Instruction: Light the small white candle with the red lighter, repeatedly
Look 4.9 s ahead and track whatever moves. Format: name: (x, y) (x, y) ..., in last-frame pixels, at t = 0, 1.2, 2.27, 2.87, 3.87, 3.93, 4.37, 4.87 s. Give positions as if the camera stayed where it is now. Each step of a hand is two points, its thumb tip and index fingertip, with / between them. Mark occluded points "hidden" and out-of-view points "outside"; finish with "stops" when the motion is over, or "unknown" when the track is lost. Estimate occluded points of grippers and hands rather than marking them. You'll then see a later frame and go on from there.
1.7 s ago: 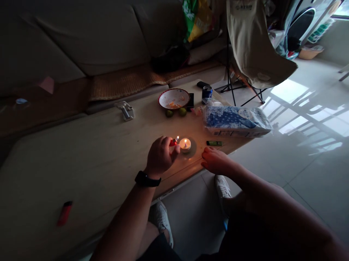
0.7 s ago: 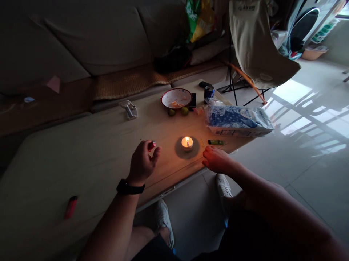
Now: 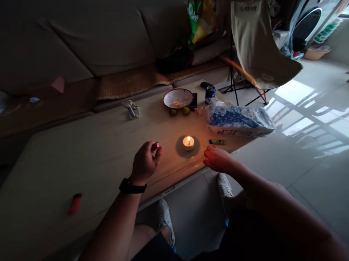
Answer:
red lighter: (155, 147) (161, 147) (180, 142) (183, 142) (158, 142) stops
left hand: (162, 148)/(158, 148) (165, 148)/(164, 149) (184, 143)/(181, 145) (187, 143)/(182, 146) (161, 142)/(160, 143) (160, 142)/(159, 144) (161, 145)/(158, 144) (163, 146)/(160, 145)

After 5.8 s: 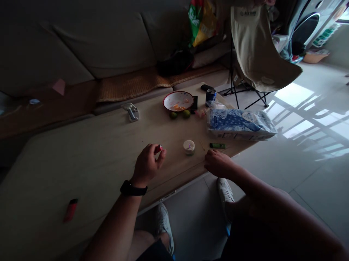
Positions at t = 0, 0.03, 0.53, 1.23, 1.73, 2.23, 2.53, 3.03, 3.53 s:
red lighter: (158, 149) (158, 149) (166, 147) (182, 145) (183, 146) (182, 147) (175, 147) (164, 152) (158, 154)
left hand: (165, 151)/(161, 150) (165, 151)/(161, 150) (171, 148)/(168, 150) (186, 146)/(182, 148) (186, 147)/(183, 149) (186, 148)/(182, 149) (180, 149)/(176, 150) (167, 153)/(166, 154) (162, 157)/(160, 156)

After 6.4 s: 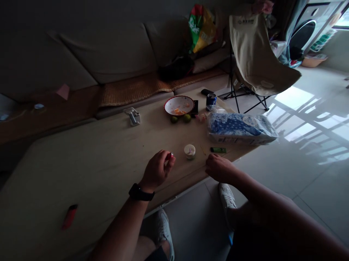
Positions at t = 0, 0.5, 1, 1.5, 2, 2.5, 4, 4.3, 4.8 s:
red lighter: (170, 157) (177, 153) (183, 150) (184, 150) (157, 149) (149, 156) (154, 157) stops
left hand: (174, 159)/(172, 159) (182, 154)/(178, 156) (187, 152)/(184, 155) (187, 151)/(184, 152) (160, 148)/(159, 151) (156, 158)/(152, 157) (161, 159)/(157, 159) stops

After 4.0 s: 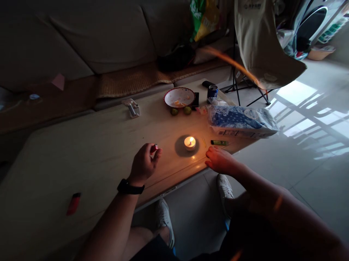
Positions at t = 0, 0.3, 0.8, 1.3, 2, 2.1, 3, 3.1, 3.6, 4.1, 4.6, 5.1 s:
red lighter: (154, 149) (155, 148) (156, 149) (166, 146) (182, 144) (183, 144) (180, 140) (173, 138) (154, 143) (155, 144) (157, 144) (158, 145)
left hand: (161, 150)/(157, 150) (161, 150)/(158, 150) (162, 150)/(158, 150) (171, 146)/(169, 148) (186, 145)/(182, 147) (186, 144)/(182, 147) (184, 142)/(181, 143) (178, 141)/(176, 141) (157, 143)/(157, 145) (160, 145)/(159, 145) (163, 146)/(161, 146) (164, 147)/(161, 146)

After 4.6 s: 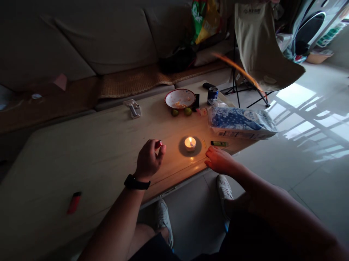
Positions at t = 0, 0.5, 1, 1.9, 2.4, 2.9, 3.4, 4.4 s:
red lighter: (158, 144) (159, 145) (161, 145) (182, 142) (184, 144) (156, 141) (148, 149) (150, 148)
left hand: (164, 146)/(161, 146) (165, 147)/(162, 146) (166, 147)/(164, 146) (186, 143)/(183, 145) (189, 145)/(185, 145) (158, 143)/(161, 140) (150, 150)/(152, 148) (152, 150)/(154, 148)

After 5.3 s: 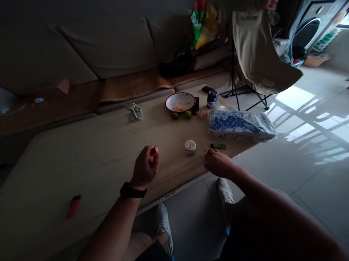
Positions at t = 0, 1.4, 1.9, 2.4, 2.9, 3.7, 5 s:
red lighter: (155, 152) (184, 146) (164, 143) (153, 149) (154, 148) (156, 150) (180, 147)
left hand: (158, 154)/(158, 152) (188, 148)/(184, 149) (166, 145)/(167, 142) (156, 150)/(155, 148) (160, 152)/(157, 149) (162, 152)/(159, 151) (183, 147)/(180, 148)

